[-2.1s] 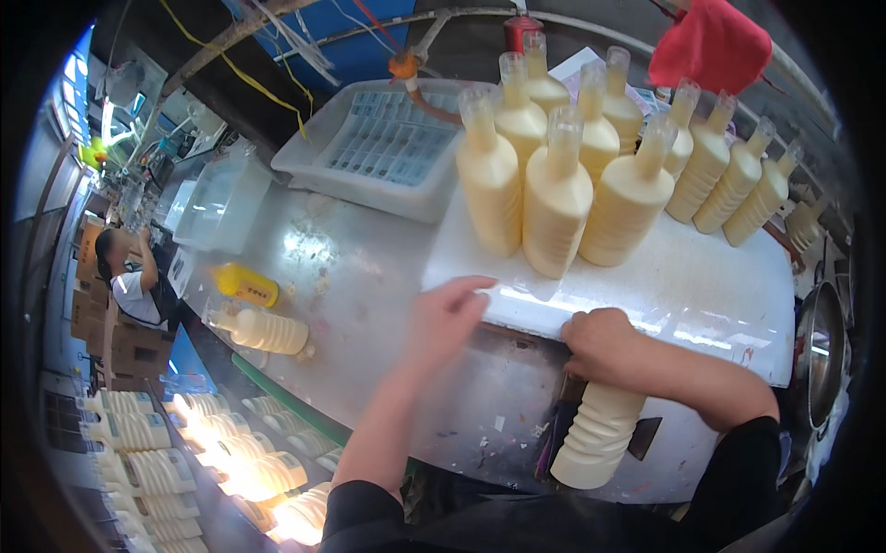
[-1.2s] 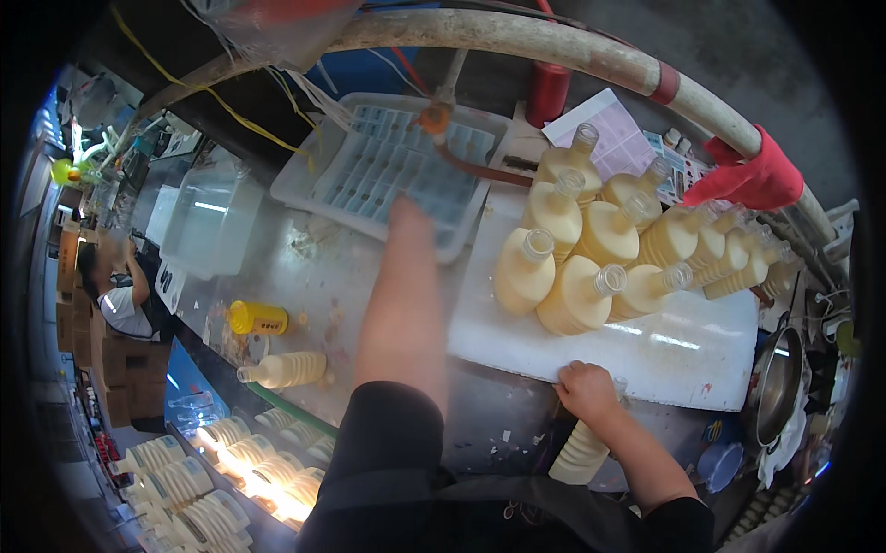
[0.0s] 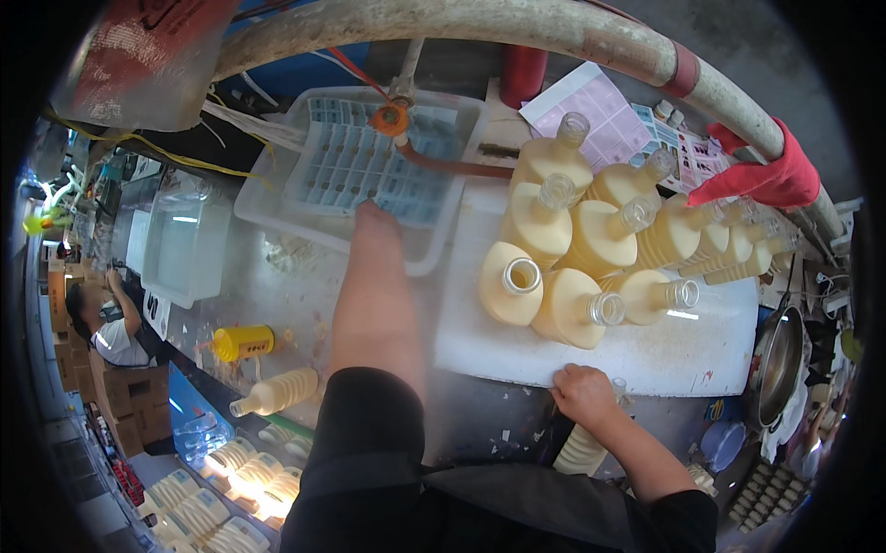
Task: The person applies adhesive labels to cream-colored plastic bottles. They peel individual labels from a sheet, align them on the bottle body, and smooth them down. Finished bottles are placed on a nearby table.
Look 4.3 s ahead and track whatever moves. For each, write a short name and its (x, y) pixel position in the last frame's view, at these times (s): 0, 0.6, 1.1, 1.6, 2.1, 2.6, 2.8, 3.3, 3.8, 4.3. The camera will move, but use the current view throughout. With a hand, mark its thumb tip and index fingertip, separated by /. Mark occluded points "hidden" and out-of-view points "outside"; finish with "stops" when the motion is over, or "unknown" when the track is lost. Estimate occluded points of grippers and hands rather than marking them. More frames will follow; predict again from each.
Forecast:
blue label sheet with gold dots: (374, 163) (368, 161) (372, 168) (369, 178) (366, 225) (357, 316) (378, 368) (411, 386) (413, 371) (447, 418)
label sheet with gold and blue strips: hidden hidden hidden hidden hidden hidden (379, 284) (366, 349) (356, 368) (369, 369)
left hand: (383, 226)/(379, 219) (385, 212)/(383, 205) (382, 215)/(375, 211) (355, 200)/(346, 201) (295, 231)/(294, 220) (279, 352)/(274, 335) (321, 396)/(313, 374) (368, 415)/(361, 394) (380, 389)/(377, 371) (413, 402)/(413, 376)
right hand: (555, 390)/(565, 387) (554, 391)/(563, 387) (555, 390)/(566, 387) (559, 386)/(565, 386) (556, 384)/(564, 381) (552, 376)/(555, 375) (545, 377)/(554, 372) (554, 375)/(563, 369) (542, 429)/(549, 414) (465, 416)/(464, 394)

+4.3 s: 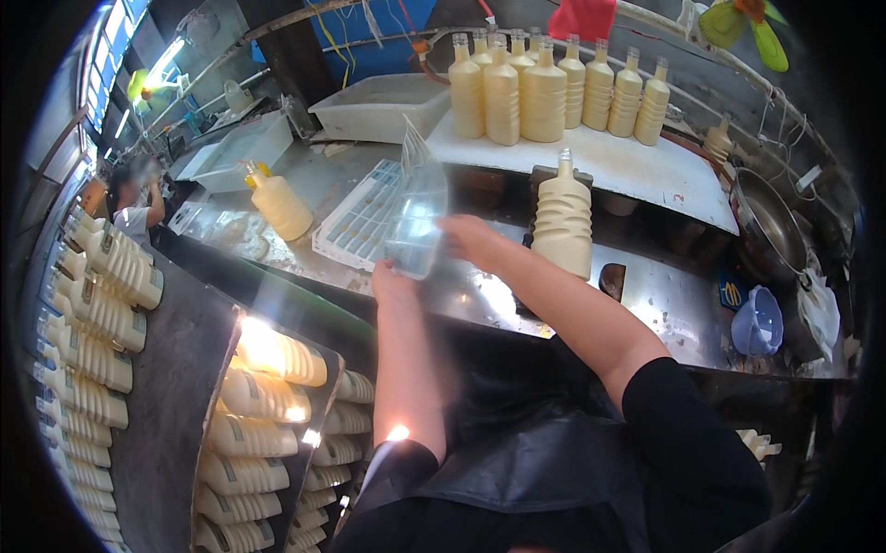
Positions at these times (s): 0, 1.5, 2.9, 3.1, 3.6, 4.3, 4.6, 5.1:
blue label sheet with gold dots: (418, 214) (623, 193) (647, 303) (645, 306) (638, 313) (649, 314) (653, 308) (658, 305)
label sheet with gold and blue strips: (360, 218) (541, 282) (663, 232) (661, 229) (662, 231) (662, 231) (662, 231) (637, 234)
left hand: (389, 256)/(395, 245) (470, 205)/(480, 180) (595, 277)/(600, 284) (591, 279)/(597, 286) (582, 288)/(589, 295) (580, 279)/(598, 286) (580, 280)/(596, 285) (593, 274)/(608, 283)
right hand: (435, 222)/(438, 227) (721, 132)/(699, 110) (666, 297)/(666, 275) (641, 285)/(637, 264) (589, 239)/(575, 224) (618, 257)/(607, 253) (653, 272)/(646, 268) (661, 267)/(653, 263)

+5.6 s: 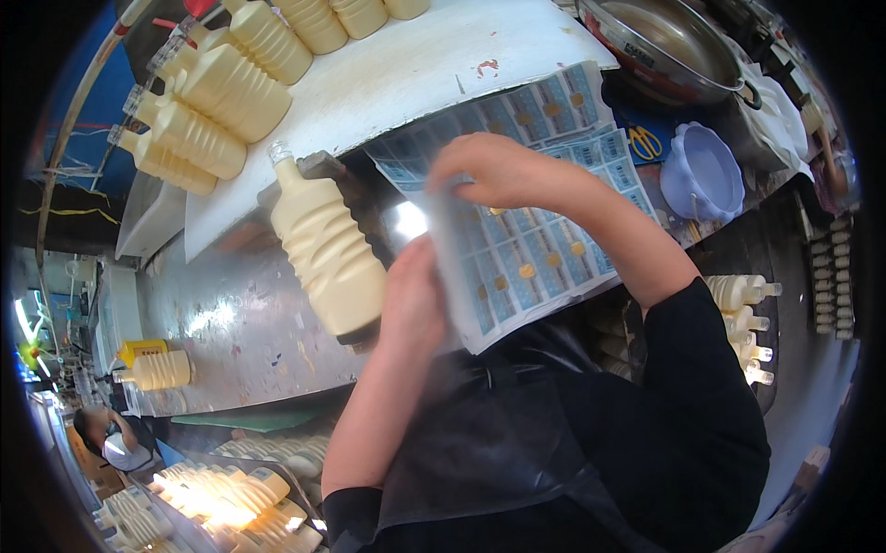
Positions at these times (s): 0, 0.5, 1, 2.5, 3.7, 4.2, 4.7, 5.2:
blue label sheet with gold dots: (537, 242) (537, 238) (537, 248) (560, 229) (484, 204) (453, 214) (420, 234) (434, 120)
label sheet with gold and blue strips: (498, 124) (510, 128) (499, 131) (536, 287) stops
left hand: (433, 237)/(448, 229) (408, 181)/(426, 186) (398, 189)/(410, 186) (500, 312)/(498, 247) (362, 250)/(388, 220) (311, 283)/(338, 247) (278, 305)/(308, 263) (226, 213)/(270, 172)
right hand: (461, 191)/(442, 193) (471, 205)/(461, 205) (455, 197)/(418, 180) (564, 236)/(562, 225) (660, 253)/(655, 248) (648, 238)/(638, 230) (589, 250)/(577, 240) (638, 141)/(622, 95)

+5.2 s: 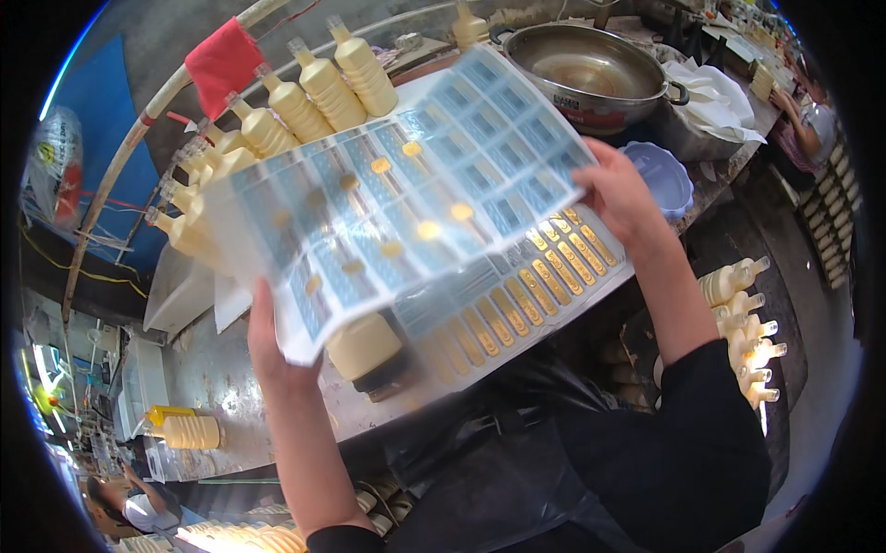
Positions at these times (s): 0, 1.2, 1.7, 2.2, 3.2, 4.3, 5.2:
blue label sheet with gold dots: (408, 200) (425, 139) stops
label sheet with gold and blue strips: (512, 283) (490, 268) (492, 273) (500, 268) (513, 242) (548, 255) (509, 254)
brown scraper card: hidden hidden hidden hidden hidden (467, 282) (369, 318)
left hand: (259, 279)/(290, 249) (447, 343)/(449, 309) (441, 407)/(423, 381) (462, 392)/(440, 362) (470, 348)/(450, 318) (465, 307)/(451, 270) (371, 311)/(355, 300)
right hand: (572, 178)/(553, 144) (568, 188)/(574, 165) (575, 188)/(573, 174) (590, 186)/(592, 174) (429, 296)/(418, 293) (477, 252)/(476, 255) (404, 333)/(378, 310)

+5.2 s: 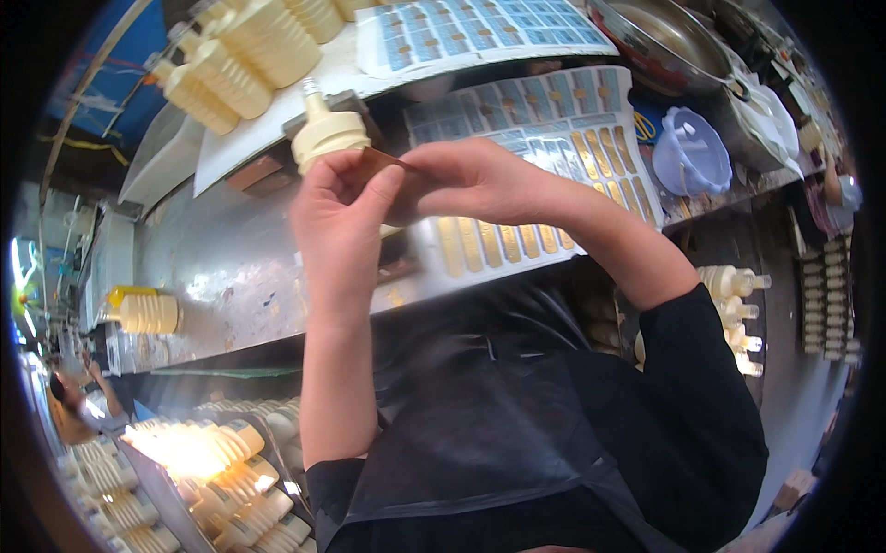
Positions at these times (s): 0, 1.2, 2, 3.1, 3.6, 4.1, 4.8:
brown scraper card: (388, 177) (405, 126) (289, 102) (470, 238) (538, 234) (561, 252) (550, 267)
cream ribbed bottle: (330, 145) (330, 145) (330, 145) (354, 170) (357, 186) (348, 179) (348, 179)
left hand: (395, 166)/(376, 152) (427, 455)/(431, 454) (399, 412)/(403, 412) (361, 187)/(322, 161) (353, 208)/(319, 184) (340, 209)/(293, 174) (469, 277)/(484, 258)
right hand: (424, 203)/(397, 173) (408, 110)/(410, 92) (293, 84)/(293, 71) (418, 185)/(416, 170) (510, 185)/(504, 169) (547, 210)/(545, 191) (532, 231)/(526, 215)

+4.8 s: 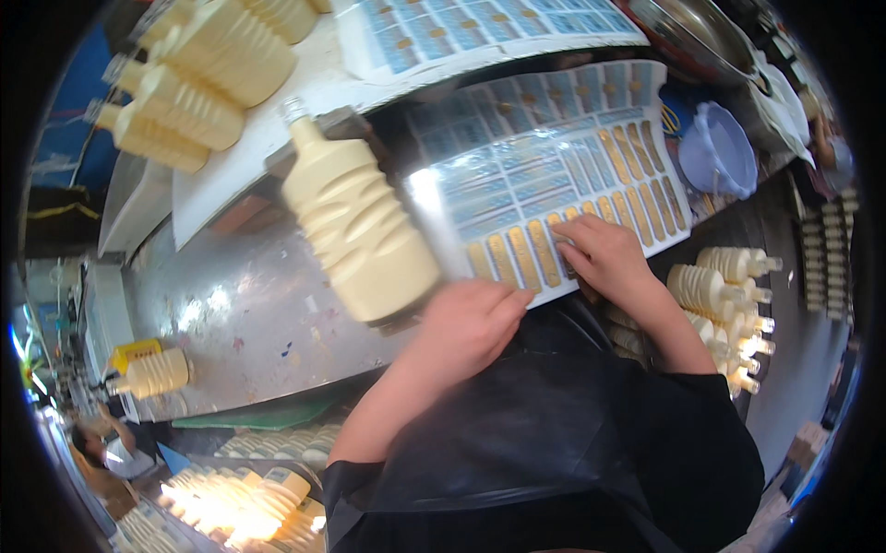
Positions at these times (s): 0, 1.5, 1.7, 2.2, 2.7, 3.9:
brown scraper card: (587, 288) hidden hidden (530, 270) (556, 260) (411, 212)
left hand: (510, 316)/(527, 298) (485, 282)/(486, 263) (485, 284)/(485, 264) (486, 279)/(488, 264) (502, 240)/(497, 198) (300, 186)/(295, 183)
right hand: (564, 249)/(558, 233) (535, 246)/(519, 213) (536, 251)/(516, 211) (508, 227)/(502, 210) (516, 220)/(513, 215) (344, 166)/(353, 167)

